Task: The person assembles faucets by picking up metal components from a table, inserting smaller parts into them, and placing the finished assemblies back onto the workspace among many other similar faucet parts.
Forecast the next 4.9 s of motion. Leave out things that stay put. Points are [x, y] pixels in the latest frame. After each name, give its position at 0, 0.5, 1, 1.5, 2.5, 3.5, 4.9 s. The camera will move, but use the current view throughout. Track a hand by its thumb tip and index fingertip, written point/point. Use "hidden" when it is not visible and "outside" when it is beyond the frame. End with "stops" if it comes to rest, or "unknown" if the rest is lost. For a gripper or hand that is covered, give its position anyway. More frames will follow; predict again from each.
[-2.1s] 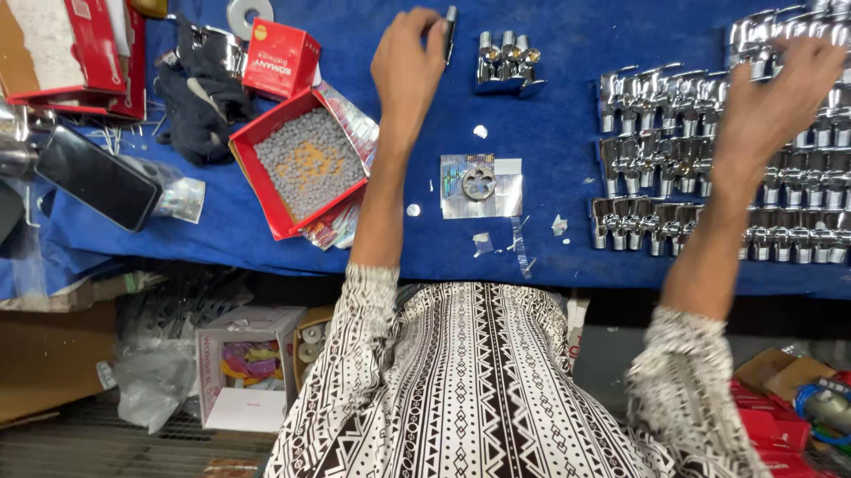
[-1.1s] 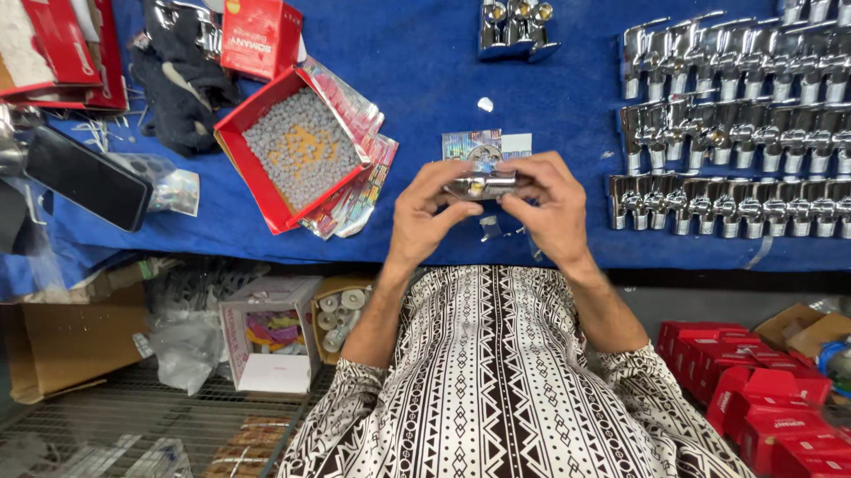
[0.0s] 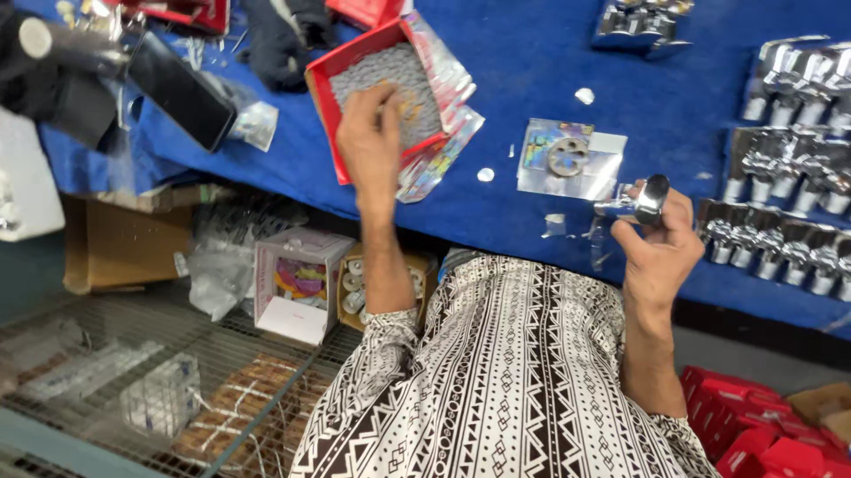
chrome faucet with lever handle: [637, 202] [646, 212] [636, 222] [641, 218] [626, 225] [617, 223] [573, 125]
left hand: [397, 103]/[394, 93] [398, 96]/[400, 87] [493, 155]/[494, 139] [624, 227]/[638, 212] [603, 234]/[624, 213] [581, 241]/[597, 229] [561, 154]/[585, 156]
right hand: [612, 221]/[635, 194] [617, 231]/[645, 207] [617, 234]/[640, 212] [608, 232]/[639, 216] [596, 238]/[640, 223] [601, 246]/[625, 204] [682, 157]/[702, 132]

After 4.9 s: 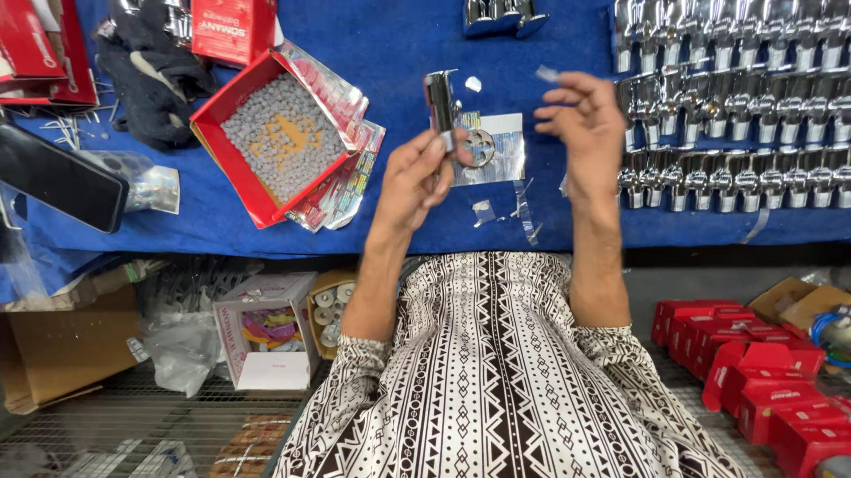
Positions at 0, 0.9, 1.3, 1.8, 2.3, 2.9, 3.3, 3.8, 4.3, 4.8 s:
chrome faucet with lever handle: [441, 110] [521, 176] [516, 172] [497, 145] [495, 141] [488, 147] [487, 132] [500, 137] [509, 140] [515, 144]
small holographic sticker strip: [547, 73] [581, 90] [567, 80] [509, 175] [496, 168] [488, 167] [489, 164] [491, 160] hidden hidden
left hand: [440, 142]/[465, 135] [495, 202]/[531, 202] [507, 207]/[527, 198] [495, 185]/[503, 168] [495, 184]/[501, 167] [491, 185]/[504, 168] [479, 174]/[491, 159] [485, 182]/[498, 170] [506, 187]/[516, 173] [510, 207]/[507, 191]
right hand: [550, 108]/[559, 80] [552, 145]/[604, 111] [557, 139]/[590, 99] [534, 202]/[525, 177] [523, 192]/[515, 163] [525, 191]/[530, 156] [511, 189]/[519, 166] [515, 193]/[529, 165] [519, 191]/[518, 170] [514, 179]/[515, 159]

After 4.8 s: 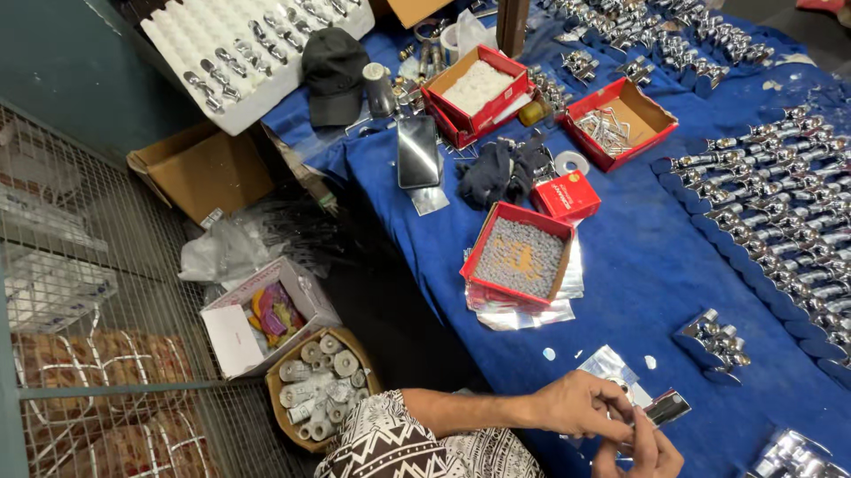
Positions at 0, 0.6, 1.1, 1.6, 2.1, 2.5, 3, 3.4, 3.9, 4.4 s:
chrome faucet with lever handle: [661, 410] [710, 421] [717, 457] [703, 443] [692, 422] [681, 415] [685, 412] [688, 411] [678, 420] [677, 440]
small holographic sticker strip: hidden hidden [695, 463] [682, 453] [676, 432] [667, 425] [670, 421] [673, 420] [661, 427] [660, 448]
left hand: [627, 438]/[627, 427] [669, 433]/[676, 435] [672, 462]/[683, 464] [663, 458]/[674, 454] [660, 434]/[677, 447] [653, 429]/[668, 439] [650, 425]/[668, 431] [652, 424]/[670, 429] [643, 431]/[661, 440] [645, 448]/[660, 459]
right hand: [618, 426]/[642, 417] [691, 471]/outside outside [663, 474]/[711, 472] [651, 472]/[699, 469] [663, 460]/[694, 458] outside outside outside outside

